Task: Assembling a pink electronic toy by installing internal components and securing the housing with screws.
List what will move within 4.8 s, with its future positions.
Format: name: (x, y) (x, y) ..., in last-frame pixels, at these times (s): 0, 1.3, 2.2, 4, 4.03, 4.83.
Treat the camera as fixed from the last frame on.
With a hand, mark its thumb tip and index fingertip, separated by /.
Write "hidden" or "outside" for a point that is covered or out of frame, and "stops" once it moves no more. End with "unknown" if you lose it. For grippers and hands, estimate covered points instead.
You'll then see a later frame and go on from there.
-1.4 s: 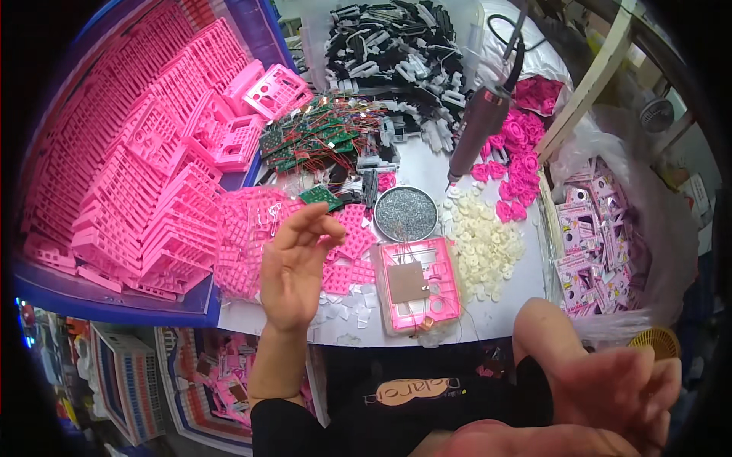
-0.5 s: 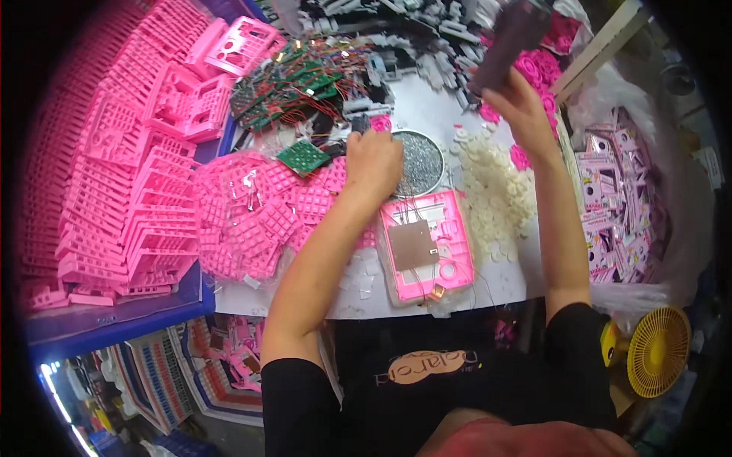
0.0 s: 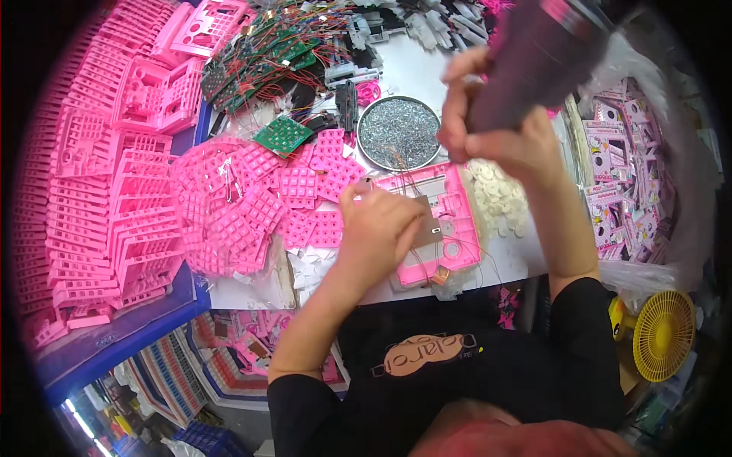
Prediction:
dark electric screwdriver: (532, 63) (497, 192) (476, 218) (505, 190) (511, 181) hidden
left hand: (417, 219)/(419, 213) (392, 108)/(378, 113) (402, 243)/(397, 239) (441, 283)/(442, 270) (439, 283)/(440, 271) (412, 246)/(408, 237)
right hand: (462, 135)/(439, 66) (431, 227)/(430, 190) (429, 252)/(419, 210) (428, 256)/(410, 207) (430, 250)/(409, 195) (427, 240)/(422, 229)

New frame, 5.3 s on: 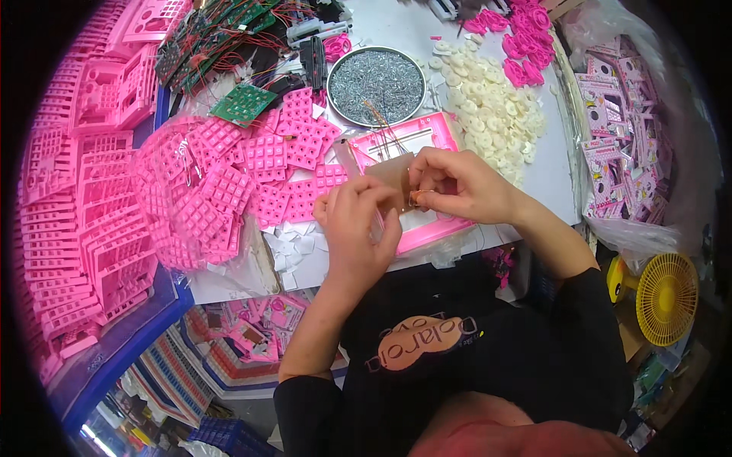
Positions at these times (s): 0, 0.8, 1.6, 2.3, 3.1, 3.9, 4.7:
left hand: (390, 211)/(389, 194) (405, 218)/(403, 211) (404, 218)/(403, 201) (351, 199)/(328, 181) (406, 230)/(404, 222) (401, 242)/(407, 216) (428, 246)/(440, 232)
right hand: (422, 199)/(417, 184) (423, 205)/(416, 190) (422, 229)/(418, 220) (431, 241)/(416, 228) (434, 241)/(420, 216) (464, 234)/(464, 223) (460, 236)/(464, 231)

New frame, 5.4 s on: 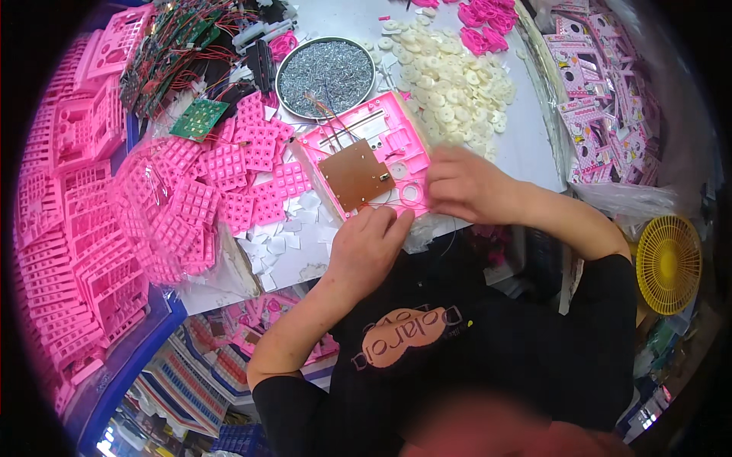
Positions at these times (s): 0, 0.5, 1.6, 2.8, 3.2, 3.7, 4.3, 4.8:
left hand: (399, 233)/(412, 213) (400, 237)/(432, 206) (344, 131)/(339, 126) (372, 146)/(371, 142) (359, 132)/(351, 132) (363, 127)/(356, 127) (366, 141)/(361, 136) (365, 121)/(360, 120)
right hand: (434, 210)/(435, 199) (466, 219)/(436, 195) (365, 123)/(361, 114) (396, 165)/(398, 157) (391, 157)/(391, 148) (387, 151)/(384, 137) (392, 159)/(385, 150) (400, 160)/(387, 154)

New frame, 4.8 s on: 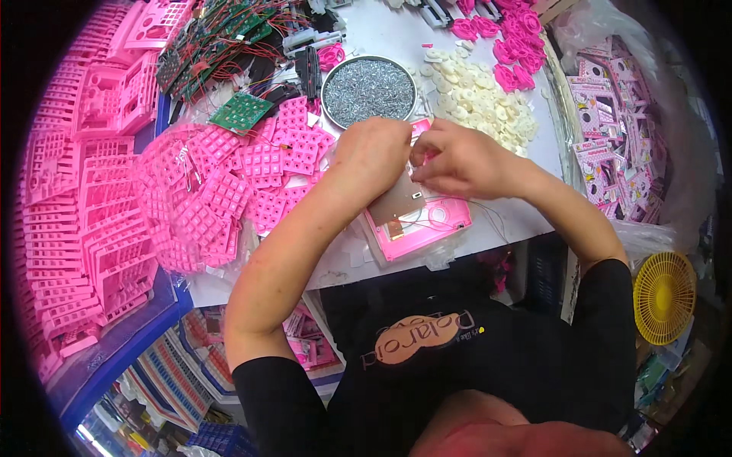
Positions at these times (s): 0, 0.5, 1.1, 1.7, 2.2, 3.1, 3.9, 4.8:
black and gray plastic mechanism: hidden hidden hidden hidden hidden (426, 174) (399, 178) (399, 179)
left hand: (403, 141)/(398, 140) (344, 139)/(337, 141) (373, 159)/(368, 147) (375, 167)/(371, 163) (364, 176)/(360, 173) (367, 178)/(365, 174) (382, 187)/(385, 173) (382, 176)/(377, 171)
right hand: (432, 183)/(421, 175) (424, 180)/(414, 165) (389, 149)/(384, 141) (402, 164)/(393, 149) (460, 151)/(448, 135) (443, 138)/(438, 130) (426, 191)/(401, 170) (420, 193)/(401, 170)

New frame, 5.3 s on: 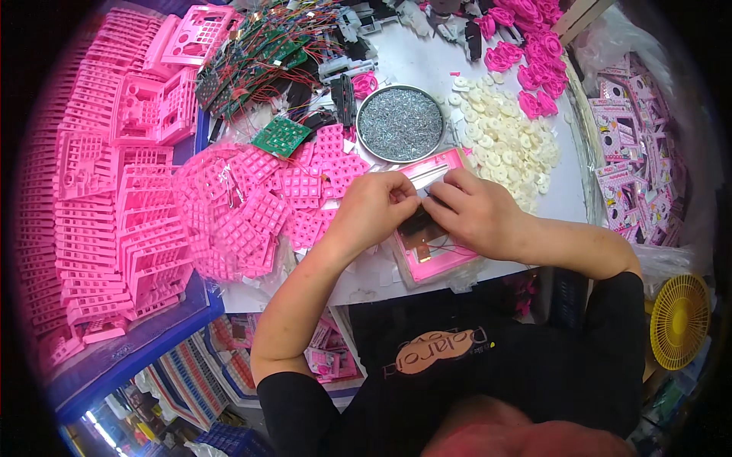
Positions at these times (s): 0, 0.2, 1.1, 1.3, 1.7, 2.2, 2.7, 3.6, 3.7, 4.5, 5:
dark electric screwdriver: (480, 5) (480, 5) (487, 47) (606, 158) (603, 209) (557, 184) (537, 196) (489, 8) (489, 8) (489, 8) (520, 52)
black and gray plastic mechanism: (420, 214) (421, 216) (433, 198) (433, 198) (433, 198) (421, 209) (412, 211) (419, 191) (419, 185) (425, 175) (417, 173)
left hand: (415, 200)/(408, 200) (417, 196)/(411, 194) (412, 139)/(398, 138) (434, 214)/(426, 208) (436, 231)/(434, 225) (420, 228)/(409, 203) (421, 231)/(408, 204) (411, 224)/(379, 191) (409, 224)/(373, 190) (409, 202)/(401, 178) (408, 119)/(401, 119)
right hand: (450, 224)/(439, 205) (451, 224)/(438, 206) (447, 70)/(430, 38) (515, 184)/(511, 140) (516, 261)/(509, 202) (450, 212)/(460, 171) (425, 212)/(434, 187) (450, 197)/(435, 175) (448, 193)/(436, 171) (446, 185)/(426, 162) (457, 135)/(413, 77)

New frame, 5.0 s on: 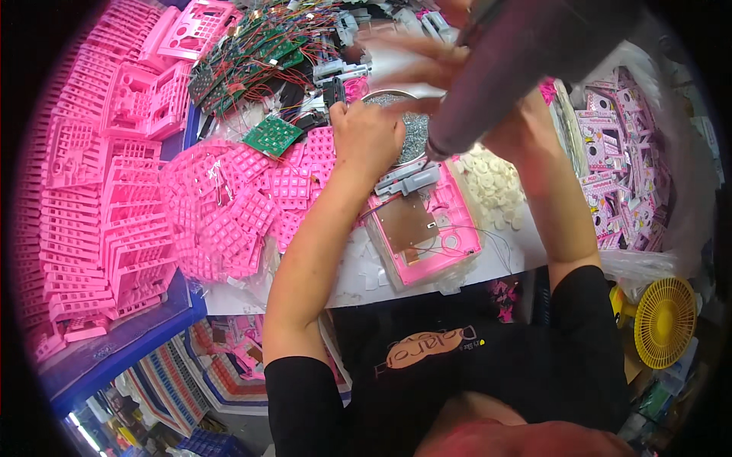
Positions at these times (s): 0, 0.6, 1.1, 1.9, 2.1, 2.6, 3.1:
dark electric screwdriver: (515, 63) (569, 145) (503, 113) (478, 8) stops
pink toy housing with circuit board: (422, 221) (422, 221) (422, 221) (271, 379) hidden hidden hidden
black and gray plastic mechanism: (407, 178) (407, 178) (421, 173) (255, 363) hidden hidden hidden
round magenta plastic dial: hidden hidden hidden (534, 115) (533, 110) (529, 119) (441, 219)
left hand: (399, 124)/(392, 124) (419, 202)/(416, 197) (417, 192)/(410, 176) (250, 375)/(237, 354) (344, 329)/(340, 314) (443, 223)/(442, 201) (436, 257)/(433, 224)
right hand: (454, 138)/(413, 81) (472, 183)/(454, 137) (427, 135)/(431, 120) (536, 116)/(531, 103) (541, 120)/(537, 101) (531, 126)/(526, 105) (450, 213)/(452, 202)

